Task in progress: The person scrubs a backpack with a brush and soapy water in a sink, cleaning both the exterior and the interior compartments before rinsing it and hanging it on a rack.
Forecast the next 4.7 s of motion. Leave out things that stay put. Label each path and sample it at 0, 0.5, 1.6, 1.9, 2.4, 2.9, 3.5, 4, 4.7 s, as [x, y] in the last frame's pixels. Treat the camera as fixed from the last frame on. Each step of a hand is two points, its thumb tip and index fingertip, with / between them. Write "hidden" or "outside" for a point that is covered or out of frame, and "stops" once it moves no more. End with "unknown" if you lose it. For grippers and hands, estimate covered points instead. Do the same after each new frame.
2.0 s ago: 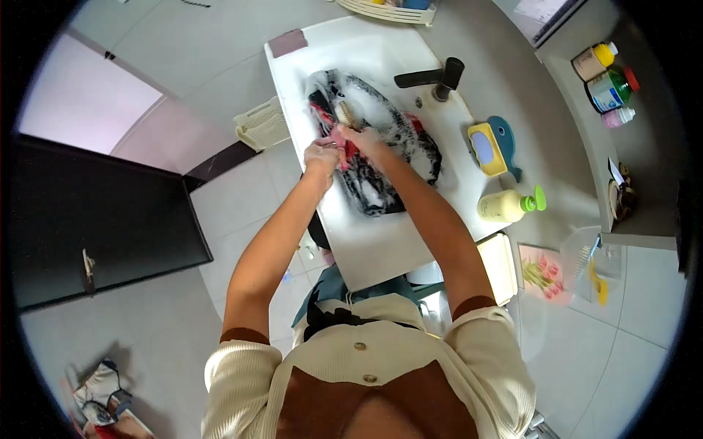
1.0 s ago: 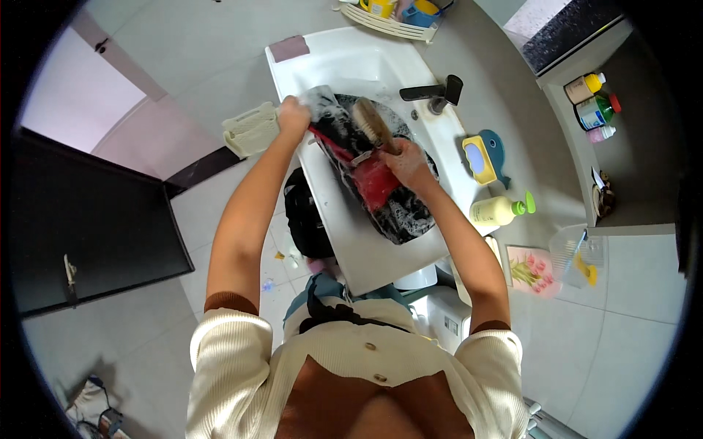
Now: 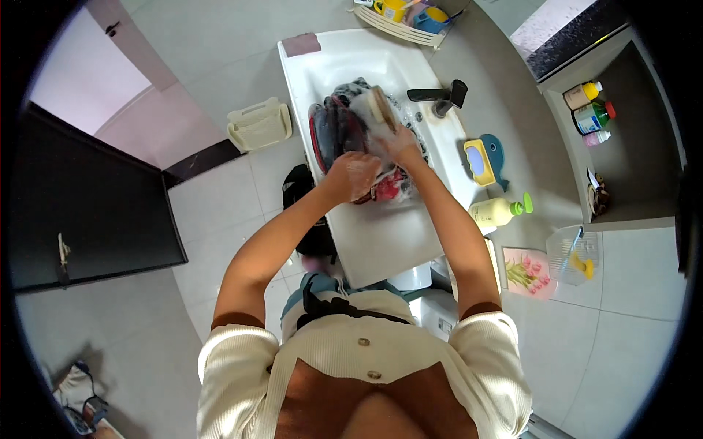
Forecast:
black and red backpack with grey lining: [357, 140] [358, 146] [328, 132] [333, 146] [320, 151] [332, 133] [337, 134] [347, 134] [340, 134]
wooden scrub brush: [382, 111] [434, 150] [394, 162] [403, 137] [384, 124] [400, 154] [366, 161] [397, 132] [360, 160]
left hand: [368, 172]/[371, 166] [324, 163]/[323, 154] [363, 157]/[364, 150] [362, 178]/[361, 172] [347, 191]/[336, 177] [339, 173]/[344, 160] [354, 192]/[362, 172] [353, 194]/[362, 174] [353, 197]/[361, 180]
right hand: [374, 139]/[392, 131] [420, 169]/[429, 170] [371, 169]/[366, 183] [389, 147]/[389, 161] [365, 134]/[365, 137] [378, 145]/[373, 151] [390, 177]/[389, 156] [396, 160]/[390, 136] [390, 172]/[378, 147]

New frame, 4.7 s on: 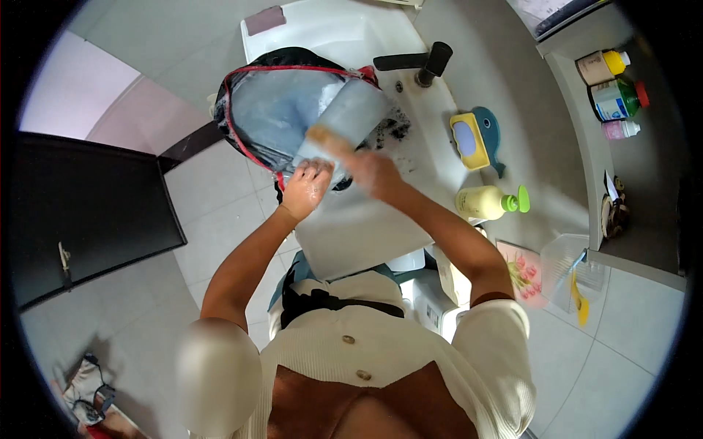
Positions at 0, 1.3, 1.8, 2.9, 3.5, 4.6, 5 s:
wooden scrub brush: [328, 142] [330, 148] [368, 121] [335, 131] [365, 89] [331, 144] [329, 151]
left hand: [323, 183]/[330, 164] [326, 182]/[331, 162] [321, 190]/[329, 177] [317, 192]/[320, 184] [327, 194]/[329, 188] [319, 191]/[327, 180] [321, 191]/[327, 180]
right hand: [365, 154]/[347, 126] [363, 164]/[340, 139] [370, 159]/[360, 133] [355, 163]/[338, 139] [367, 117]/[351, 93] [349, 172]/[336, 148] [359, 167]/[346, 143]

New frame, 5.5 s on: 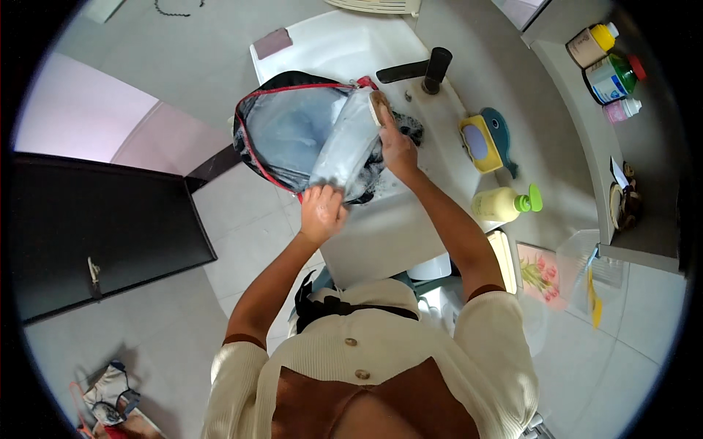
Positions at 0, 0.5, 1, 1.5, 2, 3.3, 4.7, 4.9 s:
black and red backpack with grey lining: [321, 133] [316, 137] [312, 141] [311, 144] stops
wooden scrub brush: [380, 111] [359, 140] [318, 149] [340, 119] [317, 136] [365, 124] [390, 133] [357, 142]
left hand: [341, 204]/[339, 193] [328, 170]/[318, 161] [287, 159]/[289, 165] [285, 168]/[282, 157] [283, 166]/[283, 162] [326, 196]/[325, 180] [319, 186]/[321, 172] [338, 211]/[340, 200]
right hand: [377, 138]/[377, 113] [359, 168]/[368, 142] [341, 172]/[329, 146] [352, 150]/[343, 123] [340, 154]/[322, 133] [361, 149]/[382, 123] [383, 155]/[386, 154] [362, 172]/[364, 147]

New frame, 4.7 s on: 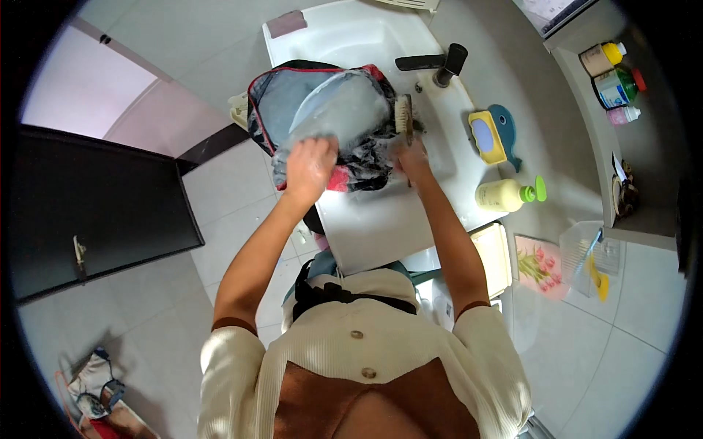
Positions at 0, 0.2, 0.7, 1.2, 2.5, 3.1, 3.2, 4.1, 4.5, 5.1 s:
wooden scrub brush: [404, 121] [374, 124] [364, 119] [357, 108] [297, 150] [298, 159] [309, 126] [370, 117] [381, 128] [331, 165]
left hand: [334, 163]/[338, 149] [347, 192]/[351, 180] [329, 174]/[329, 159] [332, 172]/[331, 158] [324, 189]/[324, 172] [323, 191]/[324, 178] [325, 190]/[325, 179] [325, 182]/[325, 176] [305, 172]/[305, 164] [304, 174]/[303, 163]
right hand: [396, 141]/[398, 140] [376, 155]/[380, 130] [376, 151]/[363, 131] [367, 141]/[354, 116] [321, 157]/[304, 141] [325, 167]/[304, 150] [330, 151]/[311, 132] [387, 142]/[376, 124] [376, 160]/[371, 138] [360, 188]/[348, 163]

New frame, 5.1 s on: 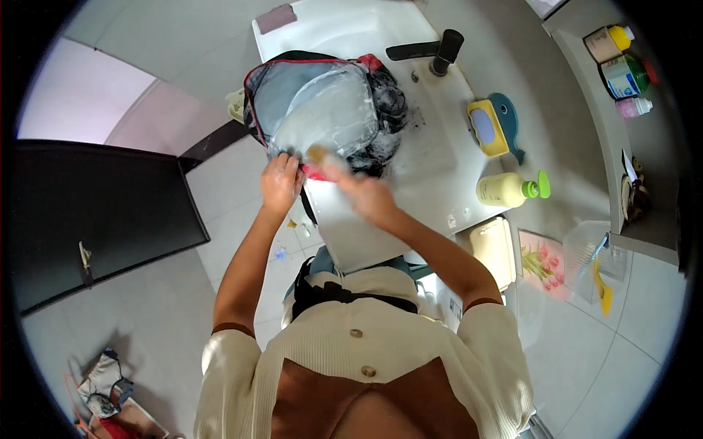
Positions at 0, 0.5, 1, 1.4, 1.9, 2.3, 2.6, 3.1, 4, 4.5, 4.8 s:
wooden scrub brush: [325, 161] [323, 148] [366, 87] [354, 88] [310, 108] [364, 88] [352, 102] [313, 121] [383, 117] [326, 134] [323, 138]
left hand: [298, 171]/[296, 161] [295, 162]/[291, 133] [298, 155]/[298, 134] [302, 152]/[300, 134] [305, 154]/[302, 136] [307, 154]/[304, 139] [305, 156]/[302, 139] [307, 156]/[305, 142] [305, 158]/[312, 140] [298, 137]/[300, 139] [300, 139]/[303, 142]
right hand: [356, 183]/[342, 158] [349, 169]/[331, 145] [366, 110]/[356, 92] [362, 116]/[348, 89] [339, 118]/[325, 98] [371, 111]/[357, 85] [371, 125]/[352, 100] [338, 136]/[318, 115] [381, 145]/[378, 120] [347, 164]/[345, 133] [348, 164]/[346, 134]

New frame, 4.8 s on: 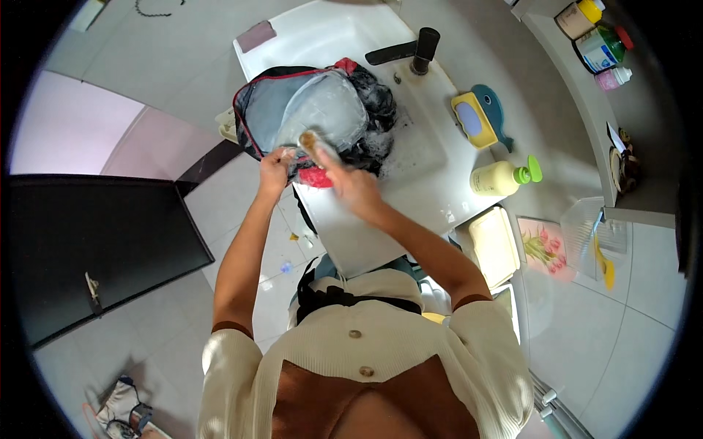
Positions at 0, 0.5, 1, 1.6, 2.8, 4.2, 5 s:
wooden scrub brush: [315, 148] [378, 128] [349, 122] [332, 116] [369, 122] [308, 142] [333, 119]
left hand: [293, 152]/[296, 155] [291, 154]/[294, 156] [309, 133]/[304, 137] [308, 138]/[306, 147] [307, 171]/[309, 164] [302, 164]/[296, 155] [312, 162]/[305, 155]
right hand: [342, 171]/[337, 142] [382, 151]/[380, 127] [357, 154]/[355, 129] [344, 146]/[337, 122] [377, 142]/[375, 122] [342, 158]/[322, 134] [350, 139]/[341, 115]

